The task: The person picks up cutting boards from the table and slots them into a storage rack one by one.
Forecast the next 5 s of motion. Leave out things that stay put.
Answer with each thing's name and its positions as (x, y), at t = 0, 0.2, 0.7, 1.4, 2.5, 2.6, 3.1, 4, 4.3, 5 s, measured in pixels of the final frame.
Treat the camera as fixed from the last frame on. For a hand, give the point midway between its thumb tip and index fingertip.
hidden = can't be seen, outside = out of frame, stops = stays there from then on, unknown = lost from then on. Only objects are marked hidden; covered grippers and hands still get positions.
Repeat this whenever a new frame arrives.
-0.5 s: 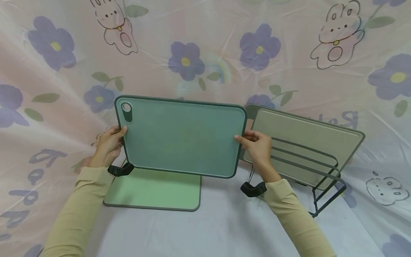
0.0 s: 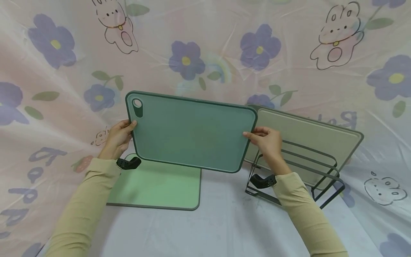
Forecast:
teal cutting board with dark rim: (190, 132) (194, 131) (200, 130) (210, 128) (224, 131) (227, 131) (238, 133) (260, 138) (268, 139) (285, 142)
left hand: (136, 120) (140, 119) (147, 118) (158, 116) (175, 116) (177, 116) (186, 116) (206, 119) (213, 120) (227, 121)
right hand: (250, 131) (253, 131) (259, 130) (268, 131) (285, 132) (287, 132) (300, 135) (326, 141) (336, 144) (360, 149)

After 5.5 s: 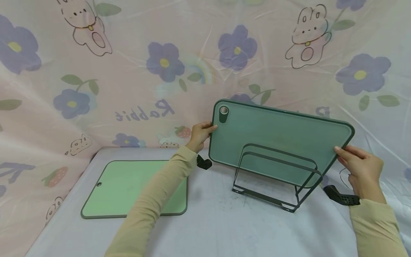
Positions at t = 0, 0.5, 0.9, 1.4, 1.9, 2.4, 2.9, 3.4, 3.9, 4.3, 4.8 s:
left hand: (218, 124) (222, 127) (224, 127) (225, 127) (225, 127) (225, 127) (224, 127) (220, 127) (213, 128) (207, 131) (193, 132)
right hand: (342, 147) (346, 151) (347, 154) (348, 153) (346, 154) (345, 154) (349, 154) (351, 152) (347, 149) (335, 145) (312, 140)

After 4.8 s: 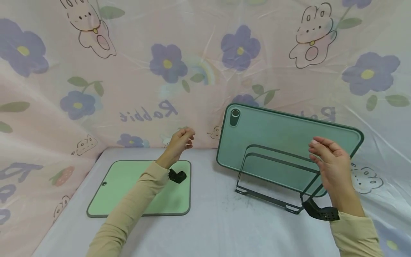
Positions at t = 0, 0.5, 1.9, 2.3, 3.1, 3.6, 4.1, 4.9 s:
left hand: (196, 132) (180, 135) (146, 147) (140, 151) (124, 159) (115, 164) (105, 170) (103, 177)
right hand: (317, 141) (289, 140) (228, 150) (220, 153) (211, 164) (206, 169) (198, 177) (190, 180)

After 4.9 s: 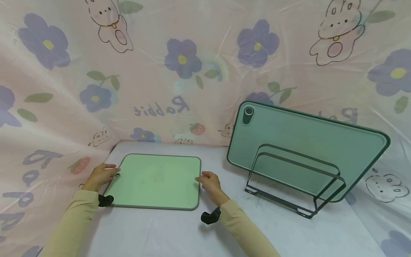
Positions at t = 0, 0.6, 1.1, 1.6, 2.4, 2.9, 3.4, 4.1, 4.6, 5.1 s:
light green cutting board with gray rim: (156, 181) (156, 181) (157, 180) (156, 182) (158, 181) (158, 179) (157, 178) (161, 171) (164, 164) (173, 158)
left hand: (117, 169) (118, 169) (119, 169) (117, 172) (118, 172) (117, 168) (115, 165) (118, 154) (120, 148) (126, 142)
right hand: (200, 177) (199, 176) (198, 177) (198, 178) (202, 178) (203, 174) (203, 172) (208, 166) (213, 160) (221, 156)

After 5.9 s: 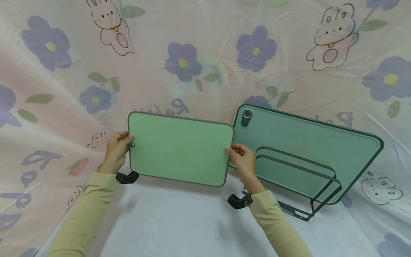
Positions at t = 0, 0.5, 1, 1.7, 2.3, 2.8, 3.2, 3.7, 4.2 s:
light green cutting board with gray rim: (180, 149) (183, 143) (185, 138) (193, 134) (202, 136) (210, 137) (215, 139) (227, 141) (237, 143)
left hand: (132, 133) (134, 126) (136, 121) (145, 118) (154, 119) (162, 120) (167, 121) (179, 122) (188, 124)
right hand: (230, 147) (234, 141) (239, 134) (247, 129) (256, 132) (264, 134) (270, 136) (283, 138) (296, 142)

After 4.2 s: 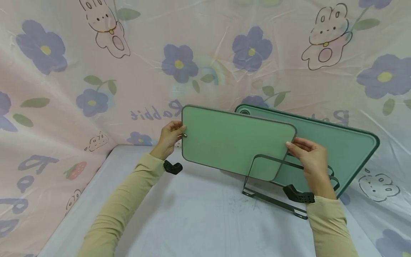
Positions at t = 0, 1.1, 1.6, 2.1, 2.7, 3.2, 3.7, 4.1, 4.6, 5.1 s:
light green cutting board with gray rim: (234, 143) (262, 151) (272, 156) (283, 160) (291, 165) (295, 169) stops
left hand: (186, 125) (211, 131) (219, 135) (229, 139) (237, 142) (241, 145) stops
right hand: (293, 141) (327, 151) (338, 156) (352, 163) (364, 172) (369, 176) (371, 178) (372, 178) (372, 178) (376, 177)

